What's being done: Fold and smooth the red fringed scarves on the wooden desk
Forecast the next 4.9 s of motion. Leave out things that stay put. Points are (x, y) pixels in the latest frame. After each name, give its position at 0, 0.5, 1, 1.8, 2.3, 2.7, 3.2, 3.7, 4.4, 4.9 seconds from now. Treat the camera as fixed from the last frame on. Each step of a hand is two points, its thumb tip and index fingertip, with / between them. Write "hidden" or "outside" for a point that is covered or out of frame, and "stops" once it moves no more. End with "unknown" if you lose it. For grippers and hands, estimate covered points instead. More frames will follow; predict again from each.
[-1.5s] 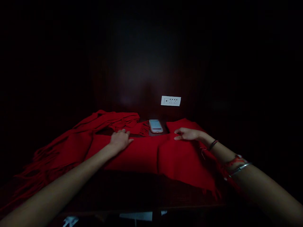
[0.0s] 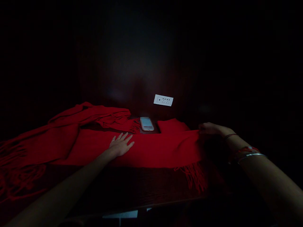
right hand: (201, 133)/(201, 133) (190, 126)/(187, 125) (197, 138)/(198, 134) (158, 162)/(153, 152) (160, 160)/(158, 159) (161, 158)/(158, 158) (162, 158)/(158, 156) (162, 158)/(157, 152) (162, 161)/(161, 163) (163, 160)/(161, 162)

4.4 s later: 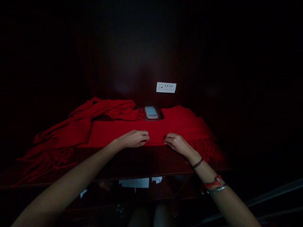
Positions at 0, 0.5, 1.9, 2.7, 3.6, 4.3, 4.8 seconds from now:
red fringed scarf: (142, 132) (141, 133) (140, 133) (140, 134) (138, 135) (132, 134) (133, 133)
left hand: (145, 142)/(146, 142) (146, 142)/(145, 144) (152, 144)/(158, 138) (153, 143)/(157, 137) (169, 142)/(171, 136) (92, 126)/(87, 117) (66, 124)/(60, 120)
right hand: (165, 143)/(164, 145) (165, 142)/(164, 144) (164, 145)/(162, 145) (182, 134)/(179, 129) (207, 135)/(202, 132) (133, 136)/(132, 129) (132, 137)/(131, 131)

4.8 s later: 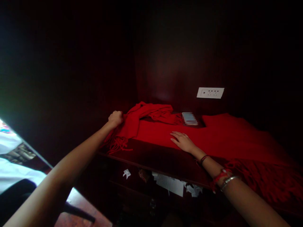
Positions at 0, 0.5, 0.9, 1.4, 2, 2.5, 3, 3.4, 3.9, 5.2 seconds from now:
red fringed scarf: (170, 136) (171, 137) (172, 135) (172, 135) (173, 135) (173, 135) (174, 137) (173, 137) (174, 137) (178, 138)
left hand: (126, 120)/(122, 116) (152, 137)/(155, 130) (156, 144)/(159, 141) (161, 144)/(161, 140) (163, 143)/(165, 142) (165, 140)/(165, 141) (165, 147)/(163, 145) (163, 147)/(163, 148) (167, 142)/(166, 143) (167, 143)/(170, 135)
right hand: (171, 139)/(170, 134) (172, 139)/(170, 134) (168, 147)/(165, 143) (175, 146)/(169, 144) (177, 143)/(173, 142) (179, 144)/(177, 144) (179, 148)/(177, 151) (180, 151)/(177, 154) (177, 148)/(178, 151) (189, 148)/(189, 147)

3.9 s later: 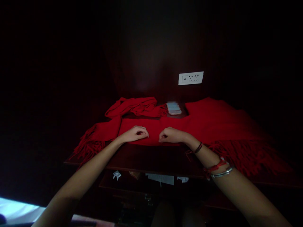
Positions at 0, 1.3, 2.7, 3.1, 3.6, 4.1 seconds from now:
left hand: (149, 137)/(149, 138) (150, 139)/(154, 129) (144, 141)/(146, 138) (139, 139)/(146, 137) (144, 137)/(146, 136) (145, 141)/(148, 134)
right hand: (161, 142)/(162, 144) (172, 139)/(173, 138) (157, 142)/(156, 140) (157, 140)/(154, 138) (156, 138)/(155, 135) (155, 136)/(155, 137)

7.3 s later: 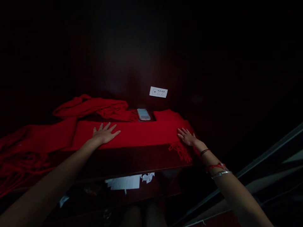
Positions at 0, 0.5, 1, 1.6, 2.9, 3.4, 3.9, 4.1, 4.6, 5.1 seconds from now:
red fringed scarf: (133, 134) (126, 134) (127, 136) (139, 135) (137, 137) (137, 137) (138, 136) (139, 136) (138, 134) (135, 134)
left hand: (121, 131)/(116, 125) (64, 132)/(42, 122) (52, 131)/(48, 124) (117, 119)/(117, 109) (78, 141)/(85, 135) (77, 141)/(86, 134) (78, 141)/(85, 134) (78, 140)/(85, 134) (81, 147)/(86, 135) (74, 136)/(81, 132)
right hand: (177, 134)/(177, 129) (121, 141)/(120, 133) (121, 141)/(120, 134) (133, 125)/(131, 124) (113, 152)/(102, 142) (140, 140)/(137, 141) (121, 141)/(116, 140) (126, 135)/(122, 135) (122, 120)/(116, 117) (110, 110)/(106, 109)

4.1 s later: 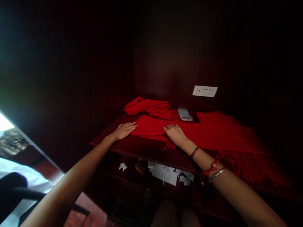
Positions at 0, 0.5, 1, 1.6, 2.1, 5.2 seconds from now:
red fringed scarf: (179, 134) (179, 132) (176, 131) (179, 136) (181, 135) (180, 124)
left hand: (135, 128)/(138, 125) (137, 133)/(139, 126) (134, 125)/(137, 124) (128, 135)/(139, 135) (135, 137)/(146, 135) (152, 112)/(150, 104)
right hand: (167, 131)/(164, 131) (165, 117)/(160, 115) (157, 108)/(154, 108) (164, 155)/(157, 150) (161, 139)/(162, 130) unknown

